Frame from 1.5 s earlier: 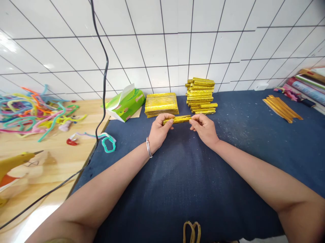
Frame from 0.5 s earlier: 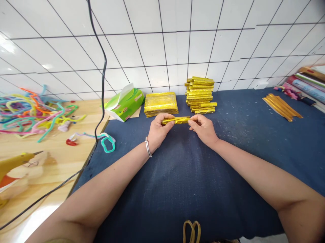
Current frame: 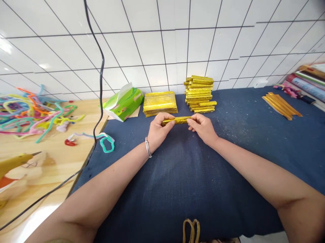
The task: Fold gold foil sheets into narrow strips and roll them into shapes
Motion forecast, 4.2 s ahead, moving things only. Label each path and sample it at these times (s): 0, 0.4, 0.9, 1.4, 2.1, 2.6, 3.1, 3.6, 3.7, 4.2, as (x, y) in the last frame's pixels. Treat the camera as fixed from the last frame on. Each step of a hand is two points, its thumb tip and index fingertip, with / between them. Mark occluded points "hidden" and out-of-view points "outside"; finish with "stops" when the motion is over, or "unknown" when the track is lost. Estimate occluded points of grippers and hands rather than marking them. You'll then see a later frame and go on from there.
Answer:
right hand: (189, 120)/(190, 123) (188, 120)/(190, 120) (190, 120)/(190, 119) (189, 121)/(191, 119) (189, 120)/(189, 121) (189, 120)/(189, 123) (190, 119)/(191, 121) (190, 119)/(188, 116) (191, 120)/(189, 117) (190, 121)/(189, 119)

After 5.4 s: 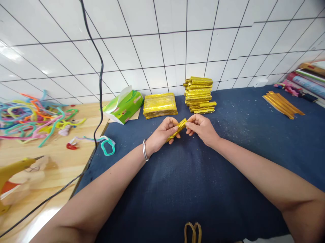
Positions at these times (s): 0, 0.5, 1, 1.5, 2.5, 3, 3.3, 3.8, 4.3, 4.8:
left hand: (180, 128)/(178, 125) (181, 132)/(180, 127) (180, 132)/(182, 123) (180, 132)/(181, 125) (175, 137)/(180, 130) (173, 133)/(176, 128) (172, 130)/(174, 126) (169, 131)/(172, 127) stops
right hand: (186, 124)/(189, 124) (187, 123)/(189, 125) (189, 122)/(190, 124) (187, 125)/(188, 118) (185, 132)/(185, 131) (183, 130)/(181, 129) (182, 128)/(179, 127) (183, 130)/(180, 129) stops

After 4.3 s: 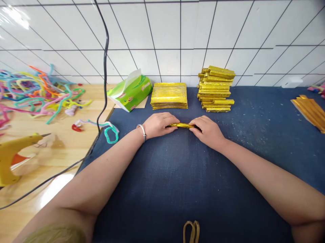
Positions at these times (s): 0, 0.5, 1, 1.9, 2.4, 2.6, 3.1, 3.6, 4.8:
left hand: (176, 128)/(180, 123) (175, 128)/(179, 123) (174, 130)/(176, 120) (169, 130)/(169, 124) (166, 126)/(169, 120) (165, 120)/(167, 118) (167, 124)/(168, 121) stops

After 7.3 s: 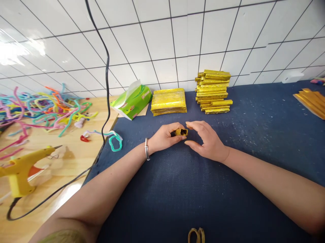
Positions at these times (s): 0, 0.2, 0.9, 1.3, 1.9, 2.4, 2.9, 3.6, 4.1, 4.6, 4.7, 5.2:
folded gold foil tube: (180, 132) (182, 129) (183, 127) (190, 136) (185, 124) (182, 125) (185, 129) (191, 120) (217, 104) (216, 106) stops
left hand: (186, 137)/(185, 135) (183, 135)/(184, 131) (180, 131)/(180, 126) (192, 143)/(193, 132) (182, 130)/(182, 119) (177, 130)/(179, 117) (180, 132)/(183, 127) (179, 129)/(180, 121) (178, 129)/(180, 123) (178, 128)/(180, 125) (178, 128)/(180, 125) (173, 123)/(176, 121)
right hand: (188, 143)/(186, 123) (187, 142)/(187, 118) (192, 136)/(188, 122) (191, 140)/(185, 134) (196, 130)/(191, 121) (196, 131)/(193, 119) (193, 133)/(190, 125) (204, 123)/(199, 119) (224, 109)/(222, 102) (224, 109)/(220, 103) (223, 109)/(218, 104) (205, 128)/(198, 127)

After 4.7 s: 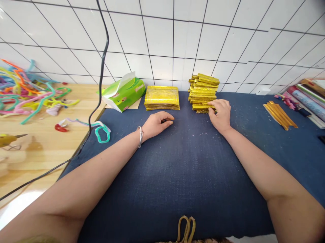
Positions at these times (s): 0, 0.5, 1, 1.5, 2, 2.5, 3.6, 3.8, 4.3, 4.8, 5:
gold foil sheet with tan backing: (162, 95) (162, 95) (162, 95) (165, 95) (164, 96) (174, 78) (177, 130) (178, 132) (172, 129) (173, 128) (174, 125)
left hand: (172, 123)/(173, 120) (168, 117)/(170, 116) (162, 101)/(163, 100) (166, 104)/(163, 101) (163, 96)/(161, 97) (165, 72)/(165, 74) (164, 129)/(164, 128) (164, 130)/(165, 125) (161, 126)/(162, 130) (161, 128)/(161, 131) (161, 128)/(163, 126)
right hand: (212, 109)/(208, 105) (196, 124)/(190, 124) (196, 123)/(191, 123) (196, 123)/(190, 123) (195, 122)/(190, 122) (196, 123)/(190, 123) (193, 127)/(190, 112) (192, 127)/(189, 113) (183, 131)/(179, 130) (183, 131)/(182, 132) (185, 128)/(185, 127)

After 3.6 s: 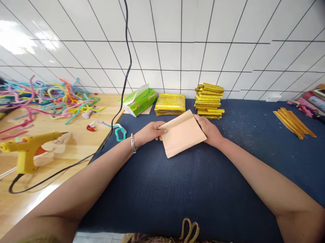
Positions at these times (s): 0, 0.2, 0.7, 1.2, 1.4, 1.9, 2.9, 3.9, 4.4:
left hand: (170, 132)/(170, 131) (169, 132)/(171, 129) (167, 129)/(168, 133) (167, 131)/(167, 134) (167, 131)/(169, 130) (166, 132)/(171, 122) (166, 127)/(167, 123) (165, 124)/(165, 124) (162, 122)/(163, 124)
right hand: (196, 131)/(193, 117) (195, 131)/(191, 118) (186, 134)/(183, 133) (187, 134)/(186, 135) (188, 132)/(188, 131) (188, 133)/(190, 134) (188, 130)/(191, 119) (191, 127)/(189, 126) (191, 128)/(190, 130)

